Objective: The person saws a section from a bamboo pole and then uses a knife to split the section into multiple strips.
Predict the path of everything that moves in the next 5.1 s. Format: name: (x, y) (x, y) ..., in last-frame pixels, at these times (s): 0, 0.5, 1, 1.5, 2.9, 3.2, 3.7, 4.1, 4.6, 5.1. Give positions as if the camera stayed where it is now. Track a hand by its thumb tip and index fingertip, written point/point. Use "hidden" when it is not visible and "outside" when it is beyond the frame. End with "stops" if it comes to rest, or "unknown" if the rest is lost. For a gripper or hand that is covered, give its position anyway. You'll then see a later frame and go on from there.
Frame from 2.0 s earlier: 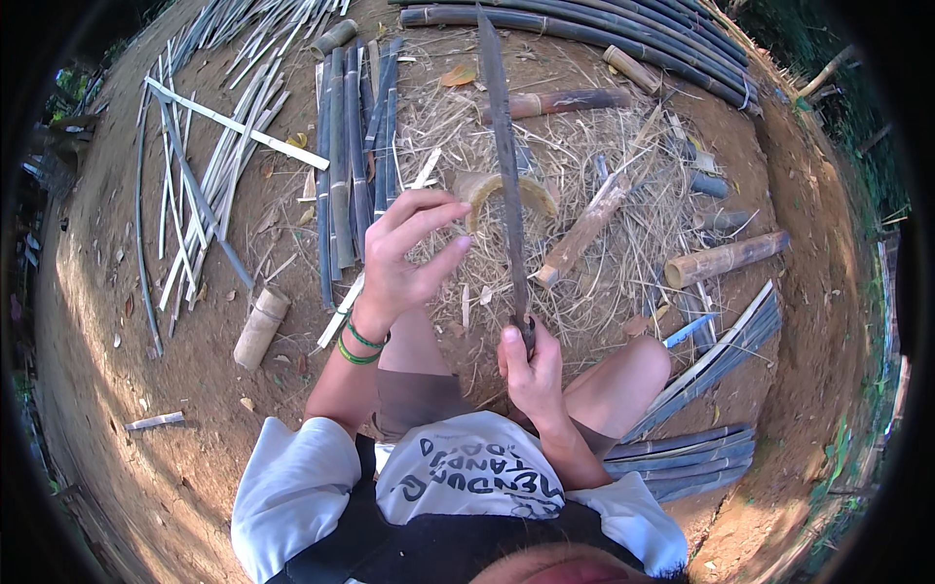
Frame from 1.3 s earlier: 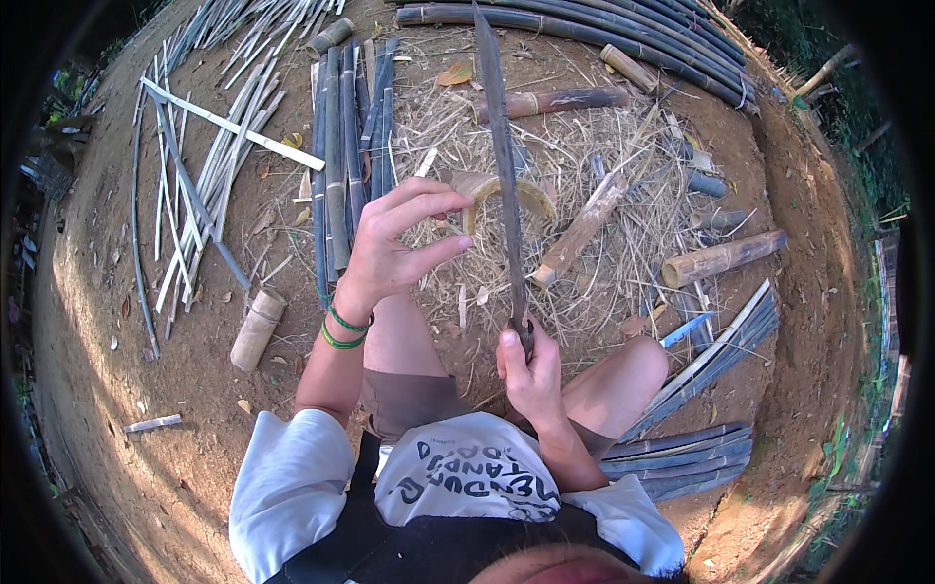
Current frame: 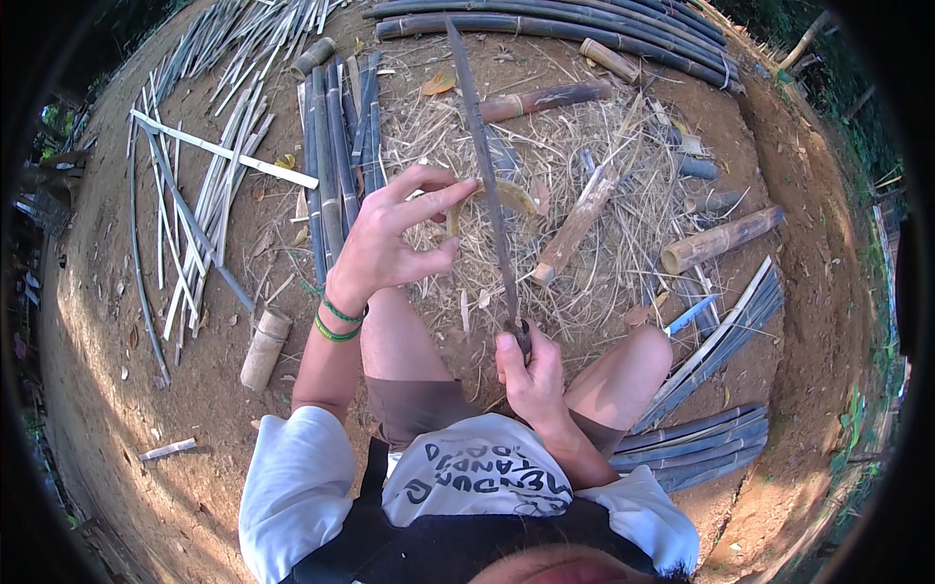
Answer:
machete with dark blade: (492, 201) (489, 199) (486, 198) (488, 193) (483, 179) (482, 175) (482, 168) (503, 171) (515, 192) (509, 182)
half-round bamboo section: (494, 196) (491, 193) (488, 191) (493, 188) (489, 168) (485, 162) (490, 163) (516, 170) (528, 181) (522, 180)
left hand: (442, 238)/(473, 184) (441, 236)/(472, 181) (452, 236)/(466, 166) (451, 210)/(472, 169) (443, 188)/(465, 140) (440, 187)/(458, 130) (445, 187)/(468, 140) (474, 196)/(490, 148) (479, 204)/(500, 157) (480, 202)/(495, 154)
right hand: (500, 333)/(500, 346) (499, 333)/(500, 347) (494, 332)/(498, 343) (493, 329)/(496, 336) (488, 302)/(497, 316) (484, 297)/(492, 311) (491, 296)/(502, 309) (512, 296)/(512, 312) (539, 319)/(546, 324) (523, 305)/(530, 313)

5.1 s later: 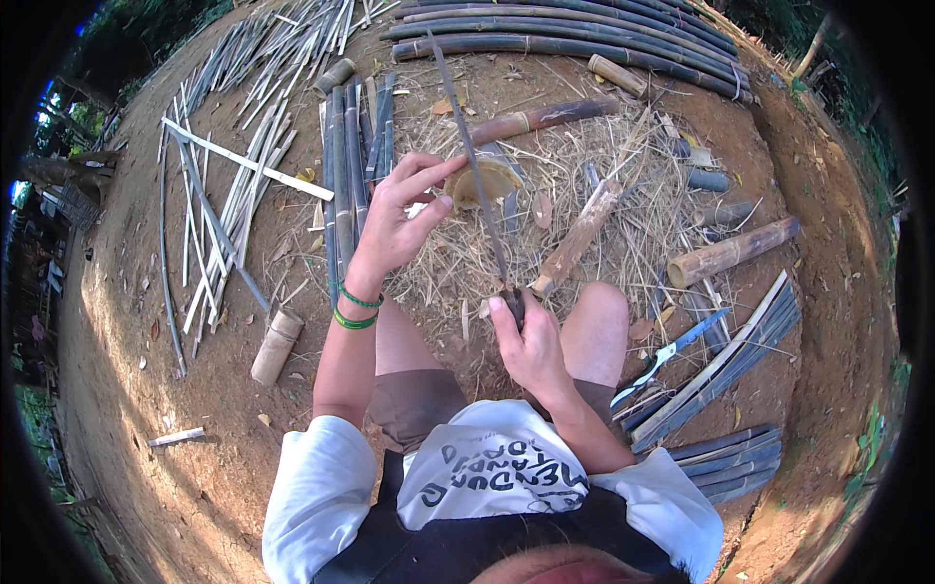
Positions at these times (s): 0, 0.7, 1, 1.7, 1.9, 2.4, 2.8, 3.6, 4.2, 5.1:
machete with dark blade: (479, 187) (492, 200) (488, 204) (486, 203) (485, 203) (478, 198) (478, 202) (491, 193) (478, 180) (430, 97)
half-round bamboo section: (481, 181) (481, 188) (482, 187) (484, 187) (483, 186) (477, 187) (476, 193) (476, 193) (478, 151) (464, 111)
flat wooden club: (577, 238) (577, 238) (577, 238) (577, 238) (577, 238) (577, 238) (577, 238) (577, 238) (577, 238) (610, 239)
left hand: (446, 204)/(461, 160) (445, 207)/(465, 166) (445, 209)/(467, 167) (445, 209)/(465, 168) (446, 212)/(465, 168) (440, 210)/(459, 166) (401, 102)/(408, 44) (635, 72)/outside (376, 150)/(402, 138) (387, 176)/(364, 192)
right hand: (491, 302)/(503, 312) (502, 315)/(502, 332) (501, 320)/(501, 333) (502, 322)/(504, 332) (502, 324)/(502, 334) (496, 316)/(503, 322) (494, 318)/(505, 323) (503, 302)/(514, 316) (491, 238)/(475, 252) (582, 250)/(602, 261)

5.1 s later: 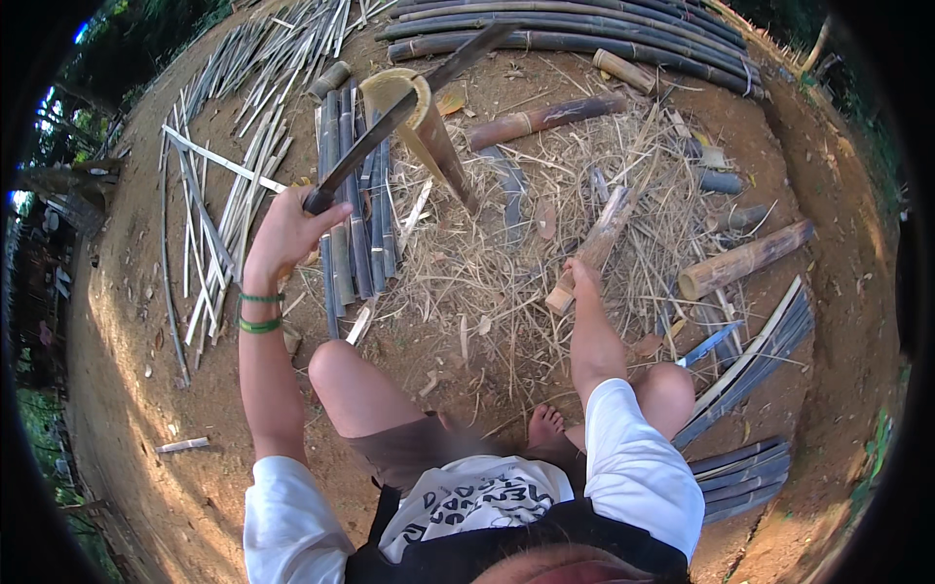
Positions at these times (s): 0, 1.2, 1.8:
machete with dark blade: (389, 120) (435, 141) (435, 164)
half-round bamboo section: (424, 134) (442, 134) (444, 126)
flat wooden club: (593, 248) (593, 66) (530, 180)
left hand: (349, 209)/(326, 227) (405, 199)/(389, 197) (405, 221)/(389, 216)
right hand: (564, 263)/(586, 271) (579, 126)/(595, 89) (525, 221)/(529, 193)

